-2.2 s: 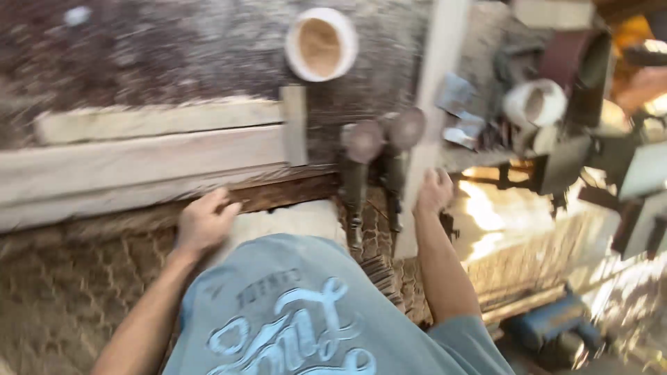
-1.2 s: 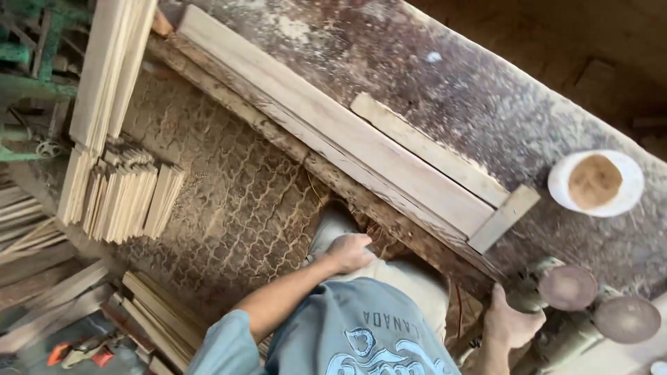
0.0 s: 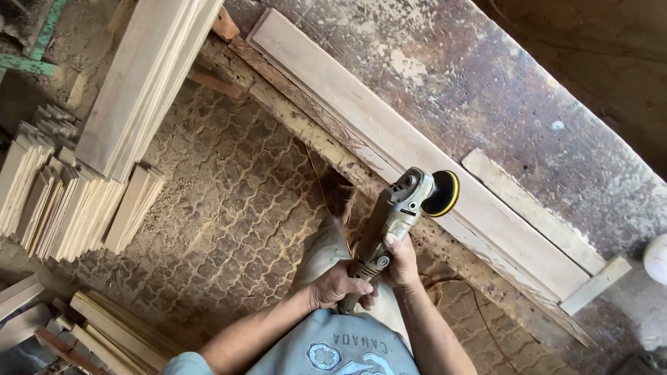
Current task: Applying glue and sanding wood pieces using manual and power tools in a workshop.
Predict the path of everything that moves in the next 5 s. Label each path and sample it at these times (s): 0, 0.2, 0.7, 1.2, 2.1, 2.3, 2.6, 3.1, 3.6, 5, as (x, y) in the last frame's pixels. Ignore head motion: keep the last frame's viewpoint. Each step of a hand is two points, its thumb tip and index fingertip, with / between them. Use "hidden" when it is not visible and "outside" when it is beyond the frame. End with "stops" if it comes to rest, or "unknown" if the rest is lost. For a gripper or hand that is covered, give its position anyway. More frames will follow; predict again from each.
angle grinder with yellow-rimmed sanding pad: (390, 221) (433, 234) (594, 327) (620, 346) stops
small white glue bottle: hidden hidden outside outside (560, 286) (553, 293) (557, 267) (321, 130) (309, 108) (303, 126)
left hand: (372, 291)/(378, 284) (400, 295)/(399, 267) (518, 294)/(502, 275) (533, 340)/(519, 334) outside outside (644, 326)/(660, 313) (306, 110)/(304, 110) (264, 68)/(261, 79) (237, 59)/(239, 69)
right hand: (384, 237)/(388, 229) (409, 244)/(432, 227) (565, 326)/(594, 338) outside outside outside (665, 251)/(665, 255) unknown

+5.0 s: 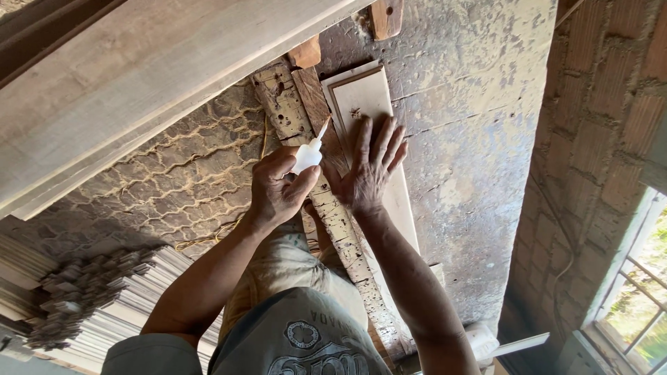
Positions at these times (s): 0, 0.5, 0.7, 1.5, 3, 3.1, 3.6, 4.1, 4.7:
small white glue bottle: (307, 156) (308, 158) (311, 157) (325, 142) (384, 272) (393, 289) (402, 373) outside outside
left hand: (318, 166)/(310, 172) (319, 168)/(313, 170) (323, 172)/(315, 172) (335, 158)/(316, 164) (386, 287)/(387, 285) (396, 306)/(400, 299) outside (377, 358)/(378, 343) (380, 358)/(379, 343)
right hand: (315, 159)/(367, 118) (316, 157)/(352, 112) (322, 153)/(357, 108) (355, 239)/(387, 216) (372, 289)/(407, 280) (381, 313)/(414, 312) outside/(406, 369) (418, 370)/outside outside

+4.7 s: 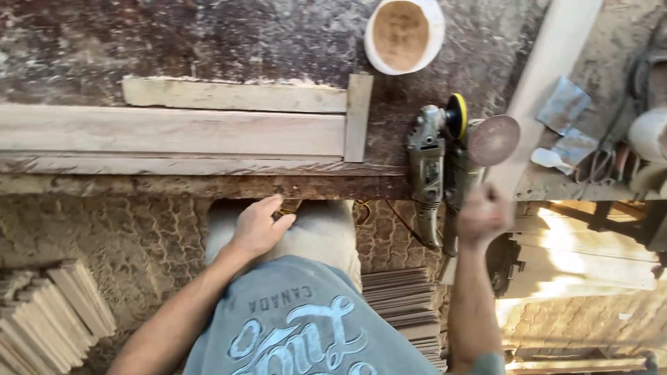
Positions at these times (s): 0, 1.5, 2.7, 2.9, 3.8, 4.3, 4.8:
angle grinder with yellow-rimmed sanding pad: (428, 169) (293, 186) (103, 172) (128, 177) (107, 168) (0, 178) outside
left hand: (292, 218)/(285, 205) (265, 239)/(263, 243) (127, 231)/(160, 255) (148, 234)/(175, 259) (104, 230)/(125, 236) (27, 239)/(50, 256) (30, 242)/(68, 265)
right hand: (486, 178)/(492, 179) (266, 197)/(273, 194) (93, 201)/(110, 178) (104, 206)/(127, 181) (79, 193)/(92, 178) outside outside/(12, 185)

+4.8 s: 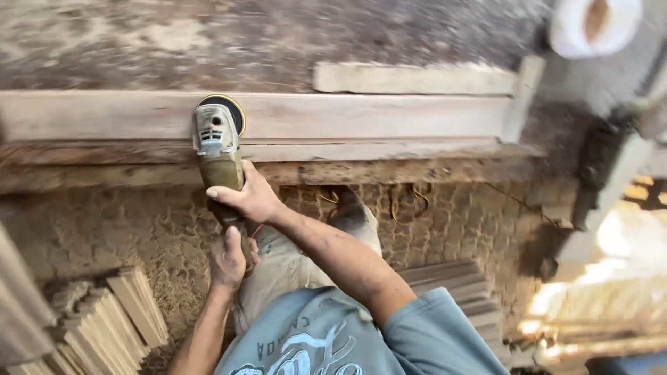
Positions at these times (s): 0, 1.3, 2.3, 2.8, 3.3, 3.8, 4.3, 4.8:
angle grinder with yellow-rimmed sanding pad: (221, 161) (283, 166) (64, 164) (90, 165) (93, 175) (139, 188) (13, 179) (310, 184)
left hand: (233, 225)/(259, 249) (288, 227)/(291, 253) (91, 222)/(129, 238) (97, 228)/(128, 242) (109, 239)/(134, 245) (132, 246)/(151, 241) (38, 236)/(92, 257) (297, 244)/(295, 266)
right hand: (204, 193)/(220, 168) (263, 194)/(271, 175) (30, 202)/(47, 179) (51, 200)/(66, 188) (49, 215)/(60, 197) (110, 215)/(120, 202) (0, 218)/(29, 189) (289, 212)/(296, 195)

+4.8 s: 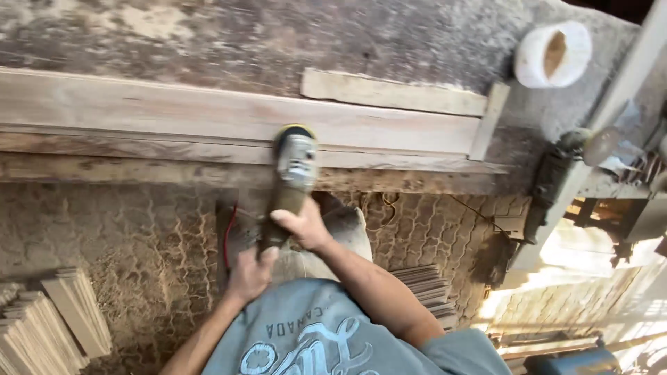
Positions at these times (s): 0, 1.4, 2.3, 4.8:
angle grinder with yellow-rimmed sanding pad: (291, 187) (152, 164) (468, 207) hidden
long pale grooved wooden plank: (235, 115) (235, 115) (235, 115) (213, 199)
left hand: (276, 248)/(272, 270) (167, 230)/(195, 259) (437, 265)/(417, 249) (201, 305)/(178, 274)
right hand: (269, 215)/(276, 198) (133, 199)/(142, 177) (452, 217)/(455, 208) (242, 188)/(249, 195)

